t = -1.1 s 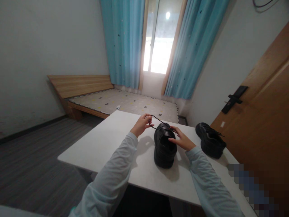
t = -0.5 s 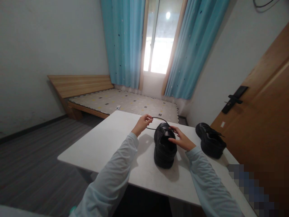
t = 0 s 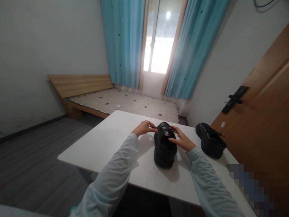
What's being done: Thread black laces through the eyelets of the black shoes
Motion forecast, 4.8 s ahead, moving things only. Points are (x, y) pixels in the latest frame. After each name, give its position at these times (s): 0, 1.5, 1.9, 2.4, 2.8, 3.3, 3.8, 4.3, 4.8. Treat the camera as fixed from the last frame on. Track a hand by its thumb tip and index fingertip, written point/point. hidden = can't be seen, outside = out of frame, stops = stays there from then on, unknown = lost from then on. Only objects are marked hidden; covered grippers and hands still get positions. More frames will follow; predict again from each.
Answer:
black shoelace: (159, 128) (168, 125) (166, 126) (172, 125) (179, 129) (177, 132) (177, 133) (162, 123) (162, 122)
left hand: (157, 131)/(156, 130) (162, 125)/(162, 125) (166, 130)/(165, 129) (162, 122)/(163, 121) (159, 127)/(158, 127) (159, 128)/(159, 128) (159, 127)/(158, 127) (158, 123)/(157, 124) (158, 122)/(157, 124)
right hand: (168, 139)/(170, 126) (169, 133)/(171, 120) (167, 132)/(166, 122) (178, 125)/(176, 125) (183, 126)/(183, 128) (177, 131)/(177, 132) (180, 130)/(179, 131) (172, 131)/(172, 125) (168, 137)/(171, 123)

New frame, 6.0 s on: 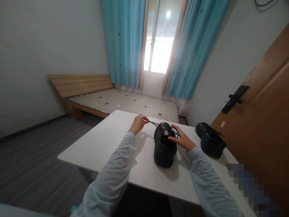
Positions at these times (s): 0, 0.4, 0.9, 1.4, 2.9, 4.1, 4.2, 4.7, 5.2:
black shoelace: (154, 124) (154, 119) (152, 119) (149, 124) (147, 116) (143, 117) (139, 119) (124, 123) (120, 128)
left hand: (148, 122)/(149, 122) (149, 115)/(147, 116) (145, 110)/(145, 112) (147, 111)/(145, 113) (143, 109)/(144, 115) (144, 113)/(143, 116) (141, 117)/(140, 117) (125, 115)/(125, 116) (132, 121)/(130, 120)

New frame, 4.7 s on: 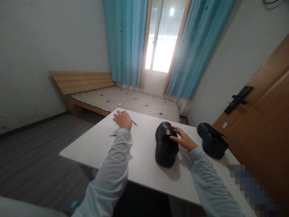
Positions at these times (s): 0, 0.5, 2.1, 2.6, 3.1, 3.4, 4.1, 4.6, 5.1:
black shoelace: (126, 121) (124, 126) stops
left hand: (128, 113)/(127, 114) (134, 119)/(132, 118) unknown
right hand: (170, 137)/(170, 127) (170, 136)/(170, 127) (177, 131)/(170, 127) (177, 132)/(171, 129) (177, 132)/(172, 129) (177, 132)/(172, 128) (177, 131)/(172, 128) stops

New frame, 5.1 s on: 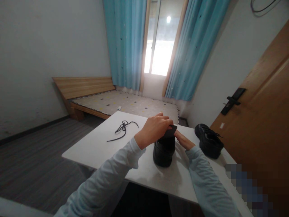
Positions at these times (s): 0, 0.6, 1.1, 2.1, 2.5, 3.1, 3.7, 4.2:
black leather shoe: (164, 147) (164, 147) (163, 146) (163, 146) (163, 146) (165, 145) (165, 142) (165, 141)
gray insole: (170, 131) (163, 123) (160, 118) (157, 134) (136, 125) (122, 126) (121, 129) (121, 129)
left hand: (170, 128)/(170, 126) (159, 105)/(159, 104) (151, 100)/(151, 99) (147, 138)/(149, 135) (128, 130)/(132, 128) (121, 131)/(117, 124) (173, 158)/(172, 149) (170, 158)/(171, 152)
right hand: (173, 131)/(167, 127) (173, 131)/(167, 129) (175, 132)/(175, 130) (172, 131)/(171, 129) (173, 133)/(170, 127) (172, 134)/(167, 131) stops

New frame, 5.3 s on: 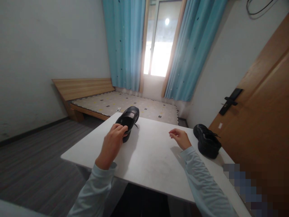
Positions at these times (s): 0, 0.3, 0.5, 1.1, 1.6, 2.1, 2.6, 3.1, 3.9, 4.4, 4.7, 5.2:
black leather shoe: (126, 122) (117, 127) (117, 127) (113, 129) stops
black leather shoe: (207, 141) (207, 141) (207, 141) (207, 141) (201, 137) (201, 140) (193, 135) (170, 134) (155, 141) (154, 144) stops
black shoelace: (210, 133) (210, 133) (210, 133) (210, 133) (210, 133) (210, 133) (210, 133) (210, 133) (210, 133) (210, 133) (210, 133) (160, 134)
left hand: (126, 133)/(128, 133) (115, 135)/(117, 133) (114, 134)/(117, 128) (158, 137)/(160, 138) (153, 139)/(156, 140) (152, 139)/(155, 140) (152, 139)/(155, 140) (151, 132)/(152, 133) (155, 130)/(152, 131) (156, 132)/(152, 133) stops
right hand: (170, 133)/(169, 134) (169, 133)/(168, 134) (168, 134)/(168, 135) (181, 132)/(179, 131) (198, 136)/(202, 132) (203, 142)/(203, 139) (194, 132)/(195, 129) (172, 132)/(171, 130) (152, 149)/(152, 146) (152, 150)/(154, 150) (165, 131)/(166, 134) (160, 137)/(165, 135)

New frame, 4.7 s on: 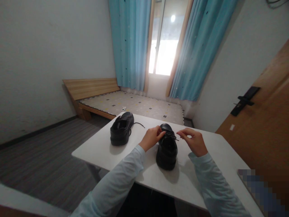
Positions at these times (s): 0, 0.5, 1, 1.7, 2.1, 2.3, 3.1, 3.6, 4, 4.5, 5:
black shoelace: (171, 136) (169, 135) (171, 134) (173, 134) (175, 135) (175, 135) (178, 136) (171, 135) (164, 131) (165, 136) (169, 137)
left hand: (165, 132)/(161, 133) (167, 134)/(163, 132) (167, 139)/(164, 132) (166, 138)/(163, 132) (165, 138)/(163, 132) (165, 138)/(163, 132) (166, 137)/(163, 132) (165, 134)/(161, 136) (156, 124)/(155, 128) (147, 119)/(146, 121) (168, 139)/(168, 132)
right hand: (177, 132)/(177, 135) (171, 139)/(176, 136) (173, 136)/(176, 138) (182, 130)/(184, 132) (186, 129)/(186, 131) (187, 129)/(189, 132) (191, 126)/(193, 128) (175, 133)/(174, 134) (172, 137)/(170, 134) (172, 139)/(169, 136) (172, 138)/(170, 136)

